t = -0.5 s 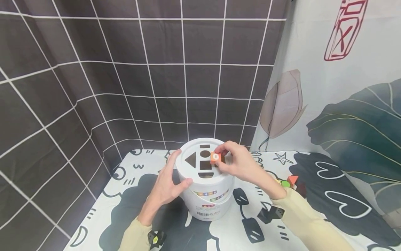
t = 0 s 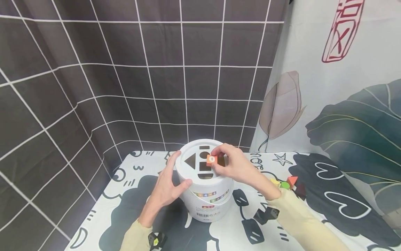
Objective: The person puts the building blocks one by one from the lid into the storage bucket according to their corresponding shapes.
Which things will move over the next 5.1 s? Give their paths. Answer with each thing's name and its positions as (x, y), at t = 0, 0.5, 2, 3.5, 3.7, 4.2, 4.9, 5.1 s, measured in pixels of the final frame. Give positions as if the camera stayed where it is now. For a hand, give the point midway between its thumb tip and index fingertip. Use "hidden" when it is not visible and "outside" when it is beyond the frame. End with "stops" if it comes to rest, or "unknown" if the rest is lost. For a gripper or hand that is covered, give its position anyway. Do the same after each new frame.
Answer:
right hand: (215, 162) (213, 162) (214, 156) (278, 162) (284, 165) (294, 174) (305, 184) (307, 186)

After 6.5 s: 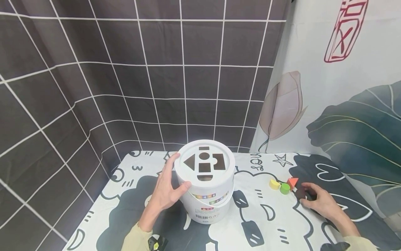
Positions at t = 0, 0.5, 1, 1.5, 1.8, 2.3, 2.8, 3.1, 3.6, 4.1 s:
dark purple triangular block: (301, 193) (300, 190) (293, 181) (288, 176) (285, 174) (278, 169) (270, 164) (263, 160) (251, 156) (234, 154)
right hand: (306, 194) (306, 191) (299, 182) (293, 177) (290, 175) (284, 169) (276, 163) (268, 160) (256, 156) (239, 153)

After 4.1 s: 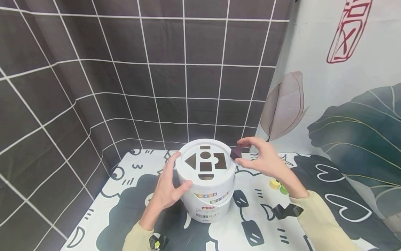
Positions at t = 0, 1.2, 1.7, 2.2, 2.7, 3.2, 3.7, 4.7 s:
dark purple triangular block: (236, 153) (204, 152) (194, 154) hidden hidden hidden hidden hidden
right hand: (241, 153) (207, 155) (197, 157) (196, 157) (232, 144) (264, 155) (283, 170) (291, 186)

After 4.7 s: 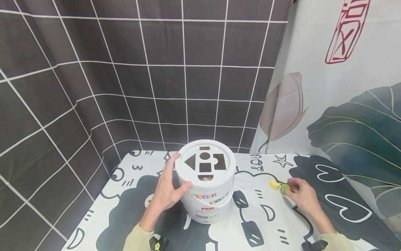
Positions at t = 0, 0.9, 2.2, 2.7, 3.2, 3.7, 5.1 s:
green cylinder block: (285, 189) (284, 188) (284, 187) (280, 179) (274, 167) (264, 155) (220, 147)
right hand: (291, 187) (290, 189) (289, 187) (284, 178) (279, 167) (267, 154) (223, 146)

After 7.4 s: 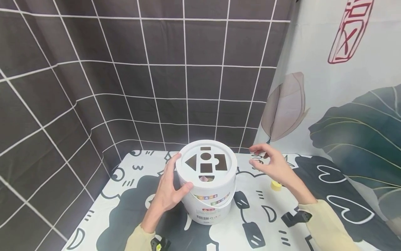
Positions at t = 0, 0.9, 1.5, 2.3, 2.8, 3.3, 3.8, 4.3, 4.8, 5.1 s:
right hand: (254, 157) (283, 177) (293, 184) (298, 187) (300, 186) (302, 185) (301, 186) (301, 185) (299, 182) (296, 180)

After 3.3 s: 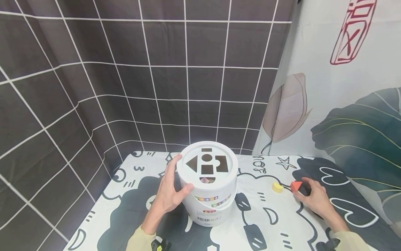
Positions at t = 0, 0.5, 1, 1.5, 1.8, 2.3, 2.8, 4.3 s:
red-orange triangular block: (296, 186) (296, 186) (296, 187) (294, 182) (291, 180) (286, 173) (279, 167) (239, 147)
right hand: (304, 187) (304, 188) (303, 187) (301, 184) (298, 181) (293, 176) (286, 168) (246, 148)

